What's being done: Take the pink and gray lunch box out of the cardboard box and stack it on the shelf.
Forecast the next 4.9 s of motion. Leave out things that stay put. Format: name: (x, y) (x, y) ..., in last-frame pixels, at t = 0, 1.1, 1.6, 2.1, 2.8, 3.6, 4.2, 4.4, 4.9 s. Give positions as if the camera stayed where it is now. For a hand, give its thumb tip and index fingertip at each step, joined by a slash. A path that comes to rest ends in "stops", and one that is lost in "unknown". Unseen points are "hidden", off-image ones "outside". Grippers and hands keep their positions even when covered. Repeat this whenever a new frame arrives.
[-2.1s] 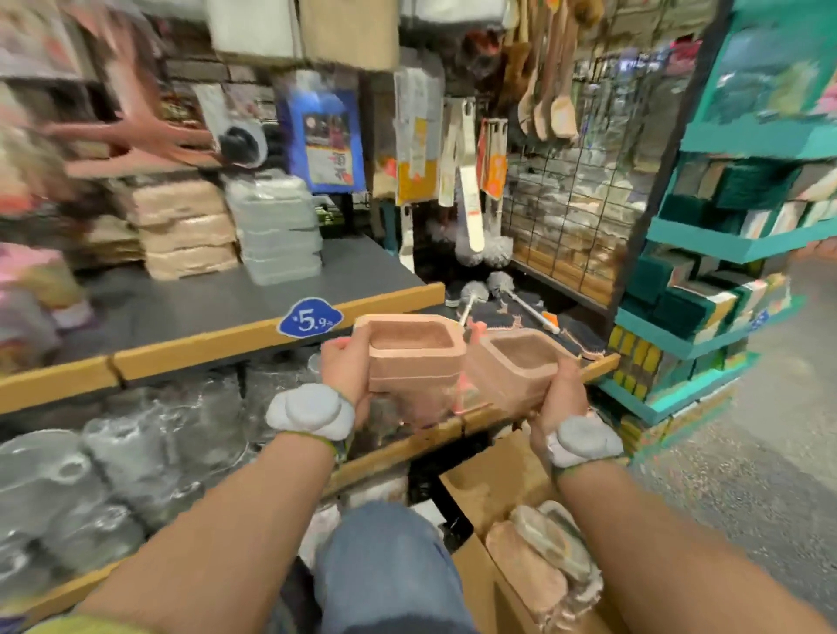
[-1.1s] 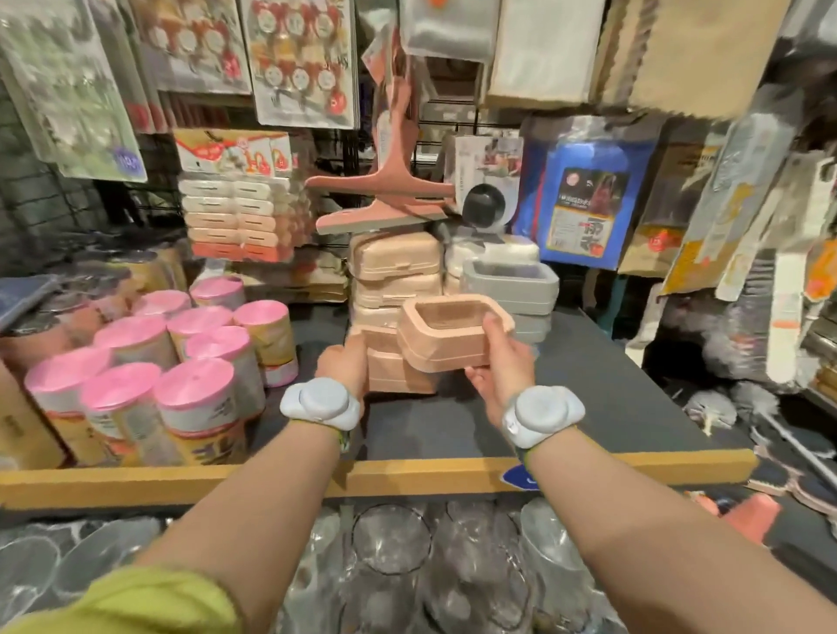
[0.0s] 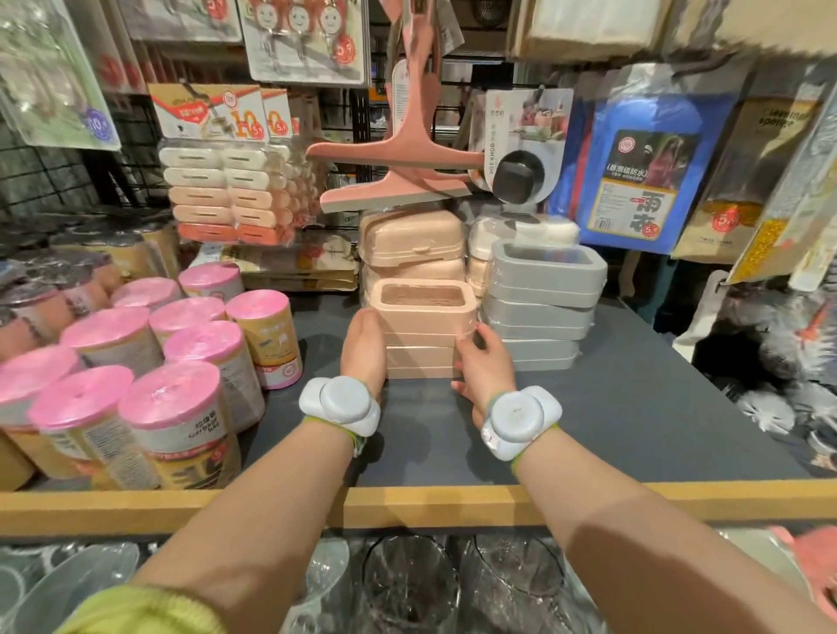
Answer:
left hand: (370, 309)/(376, 308) (783, 560)/outside outside outside outside outside outside outside outside
right hand: (461, 329)/(466, 316) outside outside outside outside outside outside outside outside

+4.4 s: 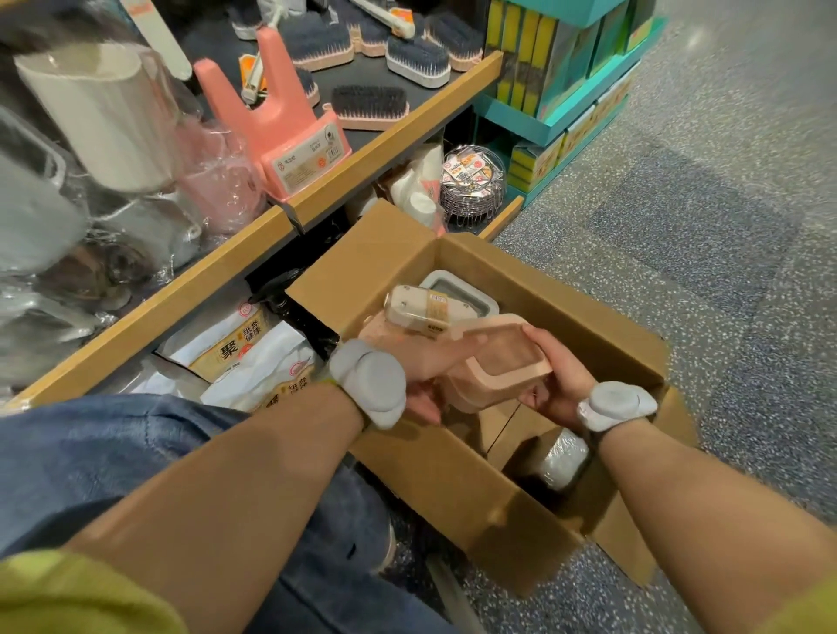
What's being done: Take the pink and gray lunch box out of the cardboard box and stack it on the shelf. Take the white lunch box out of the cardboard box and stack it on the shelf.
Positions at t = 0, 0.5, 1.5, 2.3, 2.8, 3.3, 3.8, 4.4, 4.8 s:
pink open-top box: (494, 362) (447, 295) (358, 234) outside hidden outside outside outside outside
gray open-top box: (557, 459) (557, 459) (499, 361) outside hidden outside outside outside outside
left hand: (488, 334)/(450, 366) (426, 285)/(406, 297) (298, 195)/(313, 228) outside unknown
right hand: (521, 327)/(502, 342) (538, 425)/(547, 416) (527, 319)/(546, 345) outside unknown

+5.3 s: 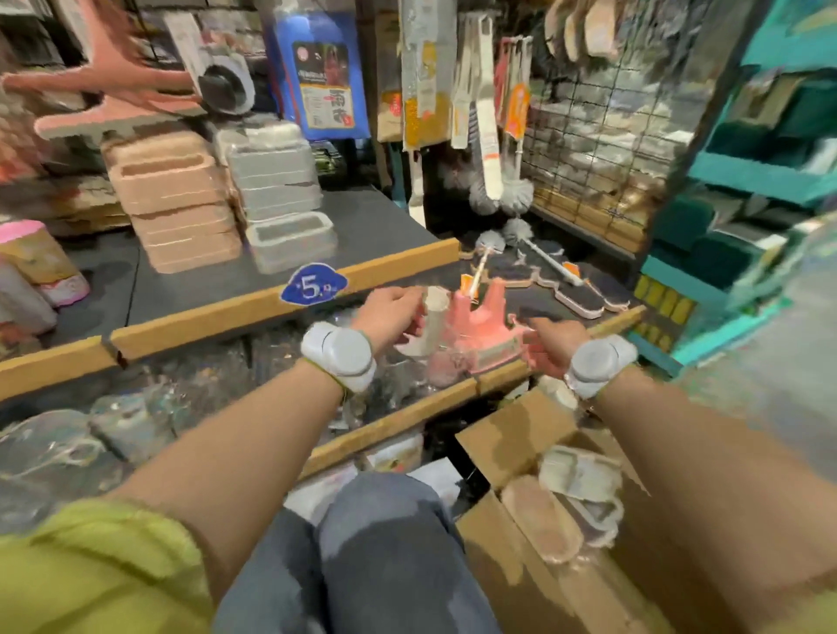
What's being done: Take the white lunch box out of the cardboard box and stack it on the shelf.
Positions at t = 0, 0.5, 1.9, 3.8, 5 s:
gray open-top box: (598, 516) (598, 516) (598, 516) (599, 406) (268, 193)
white lidded box with label: (579, 473) (581, 476) (591, 452) (512, 371) (233, 161)
left hand: (425, 292)/(430, 316) (540, 423)/(542, 445) (533, 426)/(517, 442) (481, 347)/(483, 356) (190, 156)/(192, 158)
right hand: (527, 327)/(528, 341) (613, 489)/(616, 498) (618, 469)/(616, 468) (635, 397)/(621, 412) (318, 182)/(316, 205)

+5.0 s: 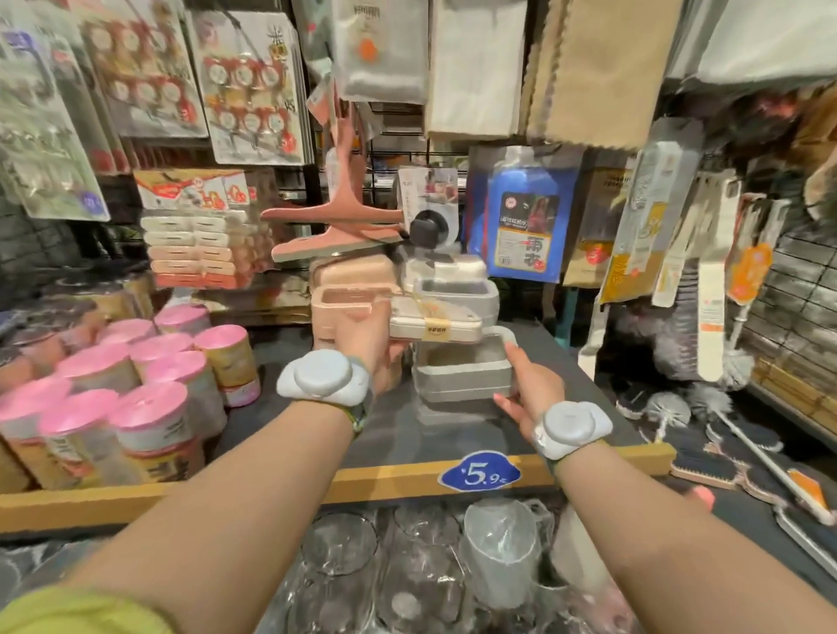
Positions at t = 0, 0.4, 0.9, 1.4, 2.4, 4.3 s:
white lidded box with label: (432, 320) (453, 336) (463, 340) (467, 338) (468, 347) (468, 347)
left hand: (388, 302)/(388, 301) (413, 314)/(412, 333) (425, 324)/(426, 343) (441, 329)/(440, 339) (534, 378)/(545, 418) outside
right hand: (505, 341)/(497, 366) (506, 346)/(497, 362) (514, 337)/(499, 361) (518, 333)/(505, 361) (687, 401)/(634, 441) outside

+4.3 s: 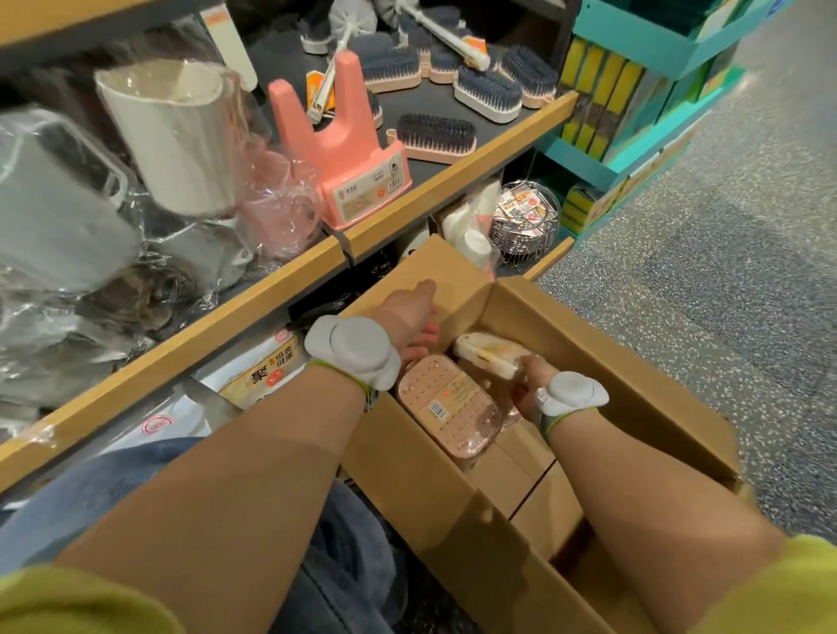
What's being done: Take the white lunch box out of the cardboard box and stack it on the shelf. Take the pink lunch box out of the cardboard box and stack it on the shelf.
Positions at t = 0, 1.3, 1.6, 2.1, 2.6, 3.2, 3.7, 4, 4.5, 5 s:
white lidded box with label: (494, 356) hidden hidden outside outside outside stops
pink lidded box with label: (449, 405) (449, 405) (449, 405) (449, 405) (449, 405) (449, 405) (449, 405) (449, 405) (444, 407) (454, 354)
right hand: (511, 366)/(507, 372) outside outside outside outside outside outside (474, 237)/(467, 265) (459, 392)/(465, 395) (473, 350)/(462, 342)

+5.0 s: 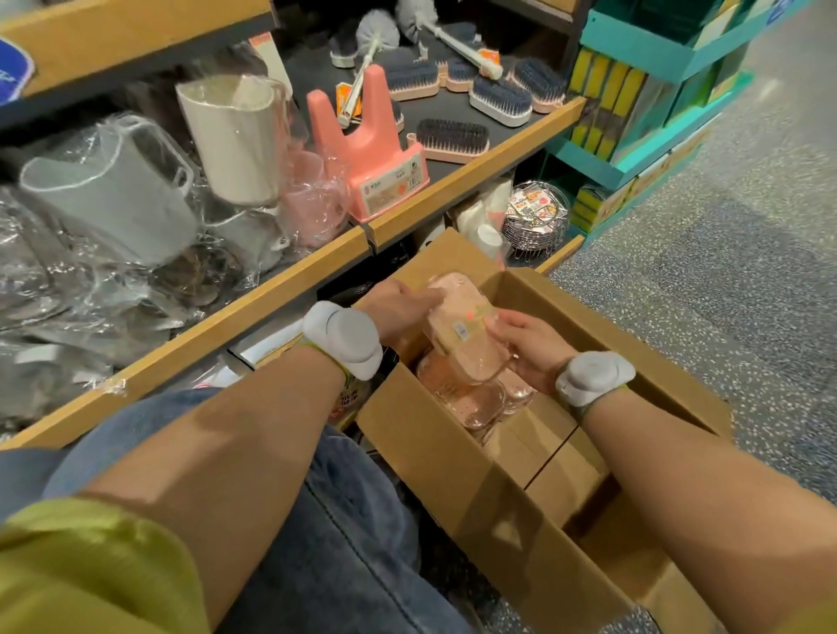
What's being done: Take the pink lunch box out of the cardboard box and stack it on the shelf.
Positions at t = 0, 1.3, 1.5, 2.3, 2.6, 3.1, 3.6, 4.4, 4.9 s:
pink lidded box with label: (466, 327) (53, 63) outside outside outside stops
pink lidded box with label: (460, 391) (351, 166) (220, 45) outside outside outside outside outside outside
left hand: (442, 290)/(422, 305) (4, 73)/(34, 72) outside outside outside outside outside outside outside/(30, 13)
right hand: (483, 327)/(473, 322) (408, 150)/(397, 152) (284, 4)/(300, 47) outside outside outside outside outside (118, 1)/(153, 39)

